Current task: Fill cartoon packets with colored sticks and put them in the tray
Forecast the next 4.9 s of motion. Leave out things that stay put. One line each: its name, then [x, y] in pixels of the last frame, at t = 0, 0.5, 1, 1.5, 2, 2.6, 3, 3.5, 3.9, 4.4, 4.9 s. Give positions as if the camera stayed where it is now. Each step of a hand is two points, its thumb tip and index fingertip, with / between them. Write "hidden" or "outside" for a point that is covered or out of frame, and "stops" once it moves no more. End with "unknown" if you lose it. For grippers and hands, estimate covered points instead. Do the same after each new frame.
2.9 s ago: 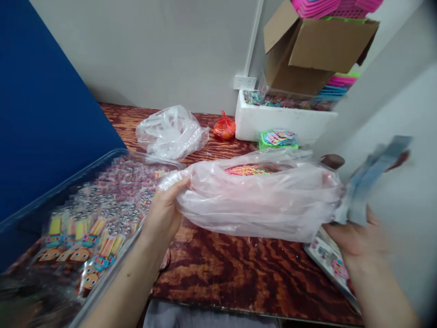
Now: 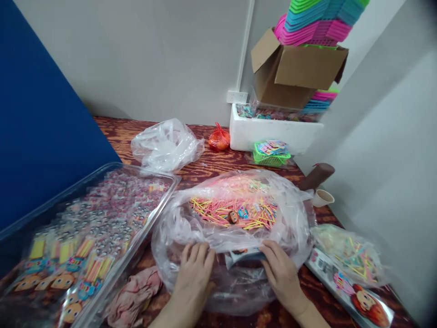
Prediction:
large plastic bag of colored sticks: [234, 232] [233, 218] [231, 221] [228, 241] [229, 246] [232, 249] [232, 248] [233, 250] [231, 247] [231, 242] [229, 248]
stack of empty cartoon packets: [249, 258] [243, 261] [243, 274] [238, 301] [236, 309] [227, 288] [236, 292] [235, 282] stops
left hand: [208, 272]/[214, 253] [205, 226]/[206, 231] [212, 245]/[220, 236] [207, 268]/[208, 271] [188, 273]/[204, 261] [195, 278]/[202, 265] [150, 307]/[158, 286] [143, 304]/[148, 292] [140, 308]/[146, 291] [187, 220]/[192, 211] [198, 243]/[204, 233]
right hand: [266, 257]/[257, 249] [262, 266]/[251, 257] [261, 276]/[250, 270] [249, 298]/[249, 300] [251, 306]/[248, 302] [230, 280]/[228, 278] [236, 280]/[229, 273] [238, 269]/[233, 264] [241, 203]/[237, 199] [239, 186]/[234, 183] [253, 227]/[253, 226]

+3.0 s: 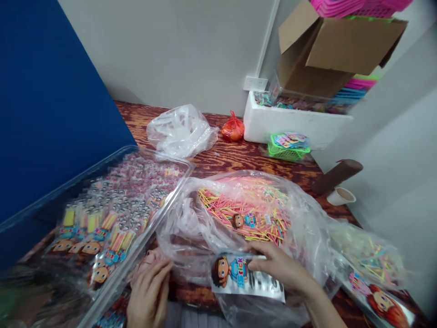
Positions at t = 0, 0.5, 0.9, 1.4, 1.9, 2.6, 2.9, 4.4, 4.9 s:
large plastic bag of colored sticks: [246, 235] [246, 237] [243, 234] [243, 230] [241, 235] [244, 227] stops
stack of empty cartoon packets: [248, 275] [246, 267] stops
clear cartoon boy packet: [253, 220] [253, 220] [253, 220] [253, 220] [253, 220] [249, 183] [240, 194] [206, 254] [205, 250]
left hand: [168, 278]/[175, 261] [160, 275]/[165, 265] [158, 278]/[164, 264] [203, 205]/[207, 197] [214, 227]/[220, 218] [216, 179]/[220, 165] [220, 182]/[225, 175] [206, 237]/[203, 249] [201, 237]/[201, 245]
right hand: [250, 264]/[242, 257] [250, 255]/[245, 250] [256, 193]/[253, 189] [254, 177]/[249, 173] [266, 217]/[266, 216] [261, 184]/[263, 188] [251, 196]/[257, 202] unknown

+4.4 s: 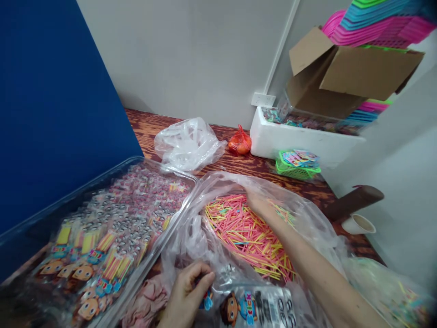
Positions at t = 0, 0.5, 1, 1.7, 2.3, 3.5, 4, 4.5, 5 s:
clear cartoon boy packet: [213, 292] [213, 288] [214, 287] [217, 270] [241, 242] [251, 318] [222, 294] [215, 301] [212, 269]
small bunch of pink and yellow sticks: hidden hidden hidden hidden [258, 264] [268, 303] [265, 313] [264, 308] [262, 298]
left hand: [214, 272]/[210, 286] [210, 273]/[209, 282] [208, 278]/[205, 288] [215, 258]/[216, 259] [246, 230]/[245, 231] [261, 300]/[260, 309] [226, 280]/[224, 276] [222, 288]/[218, 289] [216, 255]/[215, 259]

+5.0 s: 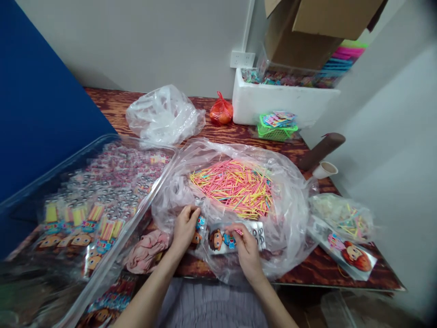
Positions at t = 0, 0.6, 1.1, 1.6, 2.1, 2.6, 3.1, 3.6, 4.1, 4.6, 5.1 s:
clear cartoon boy packet: [199, 221] [187, 224] [191, 236] [188, 245] [194, 239] [200, 244] [202, 238] [201, 238] [206, 240] [204, 241] [202, 249]
small bunch of pink and yellow sticks: [238, 231] [236, 227] [245, 202] [242, 192] [233, 199] [218, 217] [221, 215] [229, 218] [218, 199] [213, 209] [217, 214]
left hand: [200, 209]/[200, 213] [190, 214]/[188, 220] [192, 219]/[195, 219] [190, 223]/[189, 233] [195, 222]/[196, 222] [204, 223]/[206, 225] [201, 225]/[204, 236] [200, 225]/[204, 232] [206, 227]/[209, 237] [204, 228]/[212, 227] [204, 233]/[214, 233]
right hand: [234, 231]/[228, 233] [232, 227]/[225, 225] [242, 203]/[238, 207] [241, 195]/[236, 196] [226, 202]/[227, 203] [211, 219]/[211, 221] [213, 217]/[215, 223] [227, 209]/[226, 210] [222, 186]/[219, 189] [208, 209]/[206, 213] [218, 209]/[215, 210]

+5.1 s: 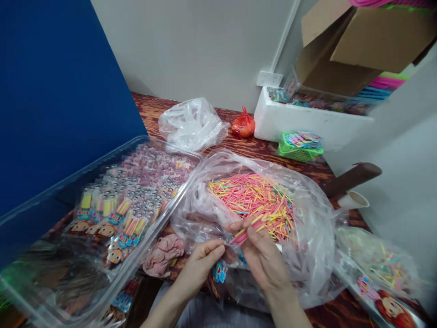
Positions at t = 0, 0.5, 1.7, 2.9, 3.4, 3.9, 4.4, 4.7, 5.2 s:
clear cartoon boy packet: [223, 264] [224, 253] [203, 218] [203, 216] [206, 218] stops
small bunch of pink and yellow sticks: [244, 231] [225, 248] [204, 214] stops
small bunch of yellow, blue and pink sticks: hidden hidden hidden [252, 189] [262, 204] [262, 223] [262, 249] [259, 253] [275, 253]
left hand: [228, 248]/[235, 250] [220, 243]/[227, 233] [200, 211]/[202, 207] [201, 215]/[195, 200] [245, 227]/[244, 238] [239, 231]/[243, 230] [247, 253]/[252, 230] [239, 253]/[249, 240] [257, 254]/[257, 246]
right hand: [248, 226]/[244, 227] [247, 228]/[236, 223] [217, 183]/[215, 184] [249, 191]/[253, 197] [258, 206]/[257, 211] [258, 229]/[255, 236] [256, 251]/[248, 244] [254, 251]/[246, 244] [267, 248]/[258, 246]

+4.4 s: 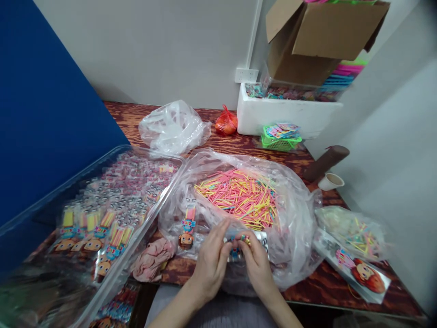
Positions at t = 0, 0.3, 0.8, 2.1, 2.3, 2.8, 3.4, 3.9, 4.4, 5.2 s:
clear cartoon boy packet: hidden hidden [236, 241] [211, 231] [208, 232] [200, 240] [197, 248] [197, 249] [197, 251] [206, 247]
small bunch of yellow, blue and pink sticks: [244, 240] [243, 243] [256, 241] [247, 201] [246, 197] [242, 225] [238, 245] [236, 244] [236, 242] [240, 237]
left hand: [229, 245]/[232, 223] [225, 247]/[233, 233] [244, 245]/[243, 238] [212, 223]/[211, 231] [208, 224]/[207, 234] [201, 224]/[200, 233] [196, 229]/[198, 228] [196, 229]/[196, 240] [187, 232]/[193, 233] [204, 232]/[206, 236]
right hand: [239, 242]/[232, 236] [239, 242]/[231, 237] [248, 238]/[240, 237] [242, 203]/[236, 205] [242, 198]/[242, 203] [235, 227]/[233, 225] [231, 243]/[225, 247] stops

